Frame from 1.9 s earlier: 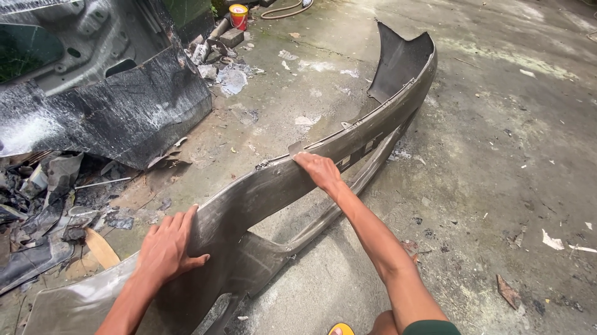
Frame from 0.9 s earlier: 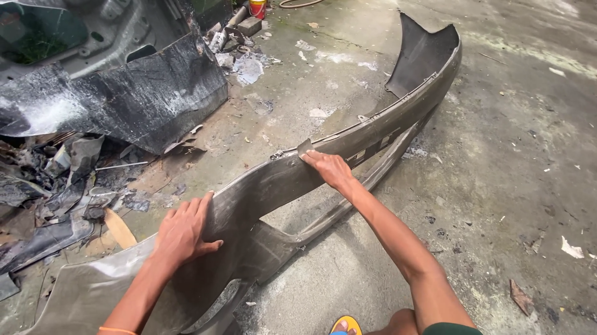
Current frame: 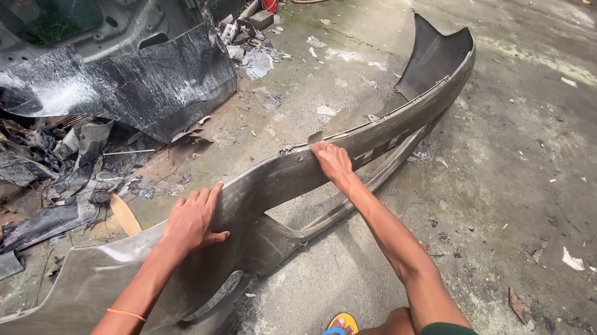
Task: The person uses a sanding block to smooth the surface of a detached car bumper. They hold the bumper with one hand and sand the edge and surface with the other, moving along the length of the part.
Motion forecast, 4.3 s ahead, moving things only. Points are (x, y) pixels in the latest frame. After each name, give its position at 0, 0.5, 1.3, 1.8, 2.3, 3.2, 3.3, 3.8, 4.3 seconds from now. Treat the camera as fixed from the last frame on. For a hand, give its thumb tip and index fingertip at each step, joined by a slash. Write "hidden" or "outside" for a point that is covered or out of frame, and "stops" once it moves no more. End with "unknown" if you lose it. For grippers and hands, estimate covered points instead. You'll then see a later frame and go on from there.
small gray sanding pad: (315, 140) (303, 145) (315, 142) (326, 140) (326, 138) (287, 171) (296, 161) (255, 154) (255, 162)
left hand: (223, 238)/(218, 185) (224, 239)/(219, 186) (224, 240)/(219, 187) (225, 240)/(220, 187) (225, 240)/(220, 187) (223, 236)/(219, 184) (225, 237)/(219, 184) (226, 233)/(219, 182) (223, 231)/(194, 191)
right hand: (321, 155)/(313, 153) (307, 157)/(302, 156) (328, 159)/(313, 152) (335, 152)/(324, 149) (331, 153)/(327, 153) (304, 180)/(289, 172) (308, 171)/(295, 162) (274, 169)/(256, 162) (270, 171)/(252, 165)

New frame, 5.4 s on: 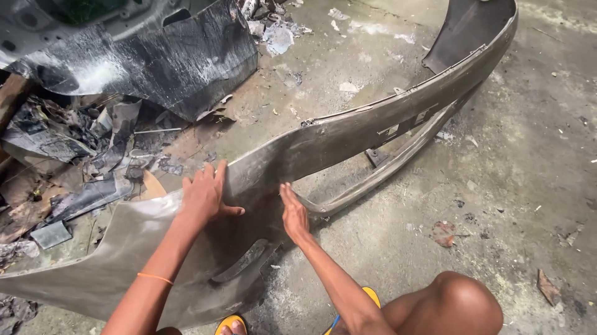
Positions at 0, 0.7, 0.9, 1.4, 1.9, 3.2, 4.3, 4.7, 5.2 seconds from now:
gray plastic car bumper: (392, 114) (393, 114) (394, 113) (392, 114) (356, 129) (323, 153) (311, 156) (317, 154) (321, 152)
small gray sanding pad: (285, 187) (291, 196) (292, 199) (327, 202) (342, 158) (273, 127) (207, 180) (285, 159) (274, 150)
left hand: (242, 216)/(223, 162) (243, 215)/(223, 162) (244, 216)/(224, 162) (248, 203)/(215, 183) (165, 230)/(129, 193) (147, 241)/(124, 200) (143, 214)/(133, 212) (140, 218)/(127, 222) (140, 211)/(129, 214)
right hand: (286, 203)/(279, 185) (301, 220)/(289, 199) (308, 225)/(294, 205) (330, 218)/(323, 199) (341, 173)/(344, 155) (290, 150)/(273, 133) (226, 201)/(208, 189) (308, 183)/(281, 163) (316, 162)/(276, 154)

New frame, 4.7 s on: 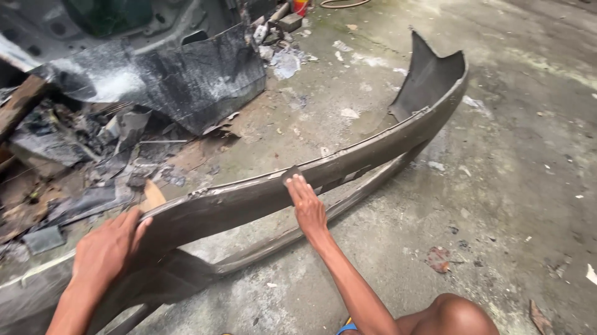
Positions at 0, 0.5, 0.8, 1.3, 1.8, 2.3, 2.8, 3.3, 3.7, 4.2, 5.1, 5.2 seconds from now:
small gray sanding pad: (292, 176) (283, 167) (295, 168) (292, 159) (295, 161) (272, 165) (291, 160) (282, 163) (267, 166) (286, 167) (299, 162) (291, 169)
left hand: (149, 224)/(135, 227) (148, 217)/(135, 220) (148, 219)/(136, 219) (146, 222)/(133, 228) (140, 216)/(133, 214) (140, 217)/(133, 212) (141, 216)/(132, 210) (147, 222)/(134, 216) (145, 219)/(136, 207) (148, 222)/(141, 210) stops
right hand: (313, 201)/(288, 179) (321, 181)/(284, 171) (318, 170)/(292, 166) (308, 164)/(302, 172) (310, 169)/(302, 176) (282, 174)/(276, 170) (289, 155)/(294, 175) (293, 168)/(290, 175) (281, 173)/(272, 174) (297, 170)/(289, 173) (310, 163)/(304, 166) (297, 169)/(289, 167)

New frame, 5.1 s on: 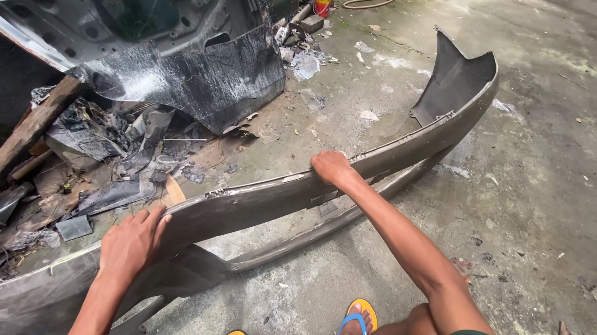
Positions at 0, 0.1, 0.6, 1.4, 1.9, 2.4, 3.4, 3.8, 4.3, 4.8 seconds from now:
small gray sanding pad: (314, 164) (306, 170) (328, 163) (316, 164) (322, 163) (323, 160) (319, 162) (310, 166) (311, 163) (317, 161)
right hand: (326, 165)/(320, 168) (313, 171)/(304, 169) (339, 161)/(329, 163) (329, 157)/(320, 159) (329, 162)/(328, 168) (337, 163)/(319, 163) (325, 162)/(322, 168) (310, 165)/(304, 169) (317, 166)/(319, 172) (328, 163)/(315, 165)

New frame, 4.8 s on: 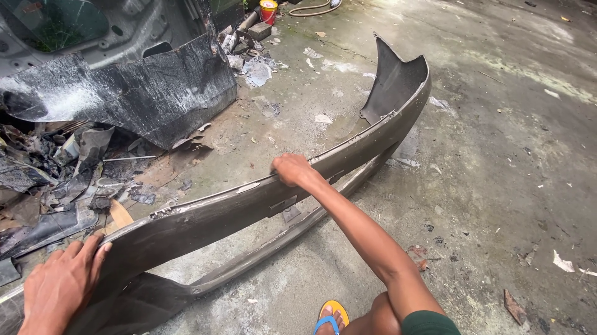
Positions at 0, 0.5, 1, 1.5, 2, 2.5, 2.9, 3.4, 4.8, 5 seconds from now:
right hand: (287, 170)/(274, 173) (270, 171)/(265, 171) (287, 167)/(277, 170) (291, 162)/(285, 165) (273, 168)/(266, 175) (281, 171)/(269, 174) (280, 171)/(274, 173) (281, 175)/(268, 177) (279, 175)/(281, 175) (275, 178)/(275, 188)

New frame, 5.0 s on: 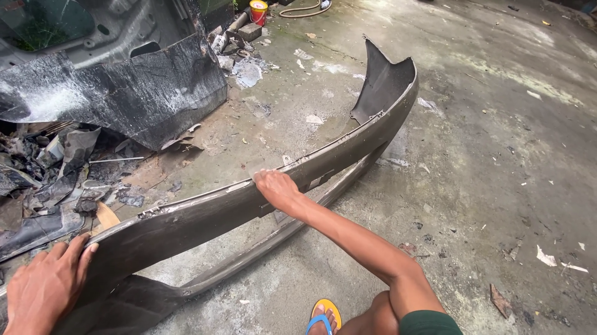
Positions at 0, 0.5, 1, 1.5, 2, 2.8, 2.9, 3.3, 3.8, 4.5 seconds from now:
small gray sanding pad: (259, 174) (268, 163) (265, 171) (261, 171) (260, 172) (223, 186) (206, 192) (203, 192) (187, 194) (176, 198)
right hand: (265, 178)/(265, 188) (277, 172)/(274, 170) (276, 176)/(262, 171) (270, 171)/(259, 173) (266, 169)/(259, 173) (231, 189)/(229, 192) (216, 196)/(212, 202) (212, 195)/(210, 199) (209, 205)/(200, 209) (188, 217)/(171, 207)

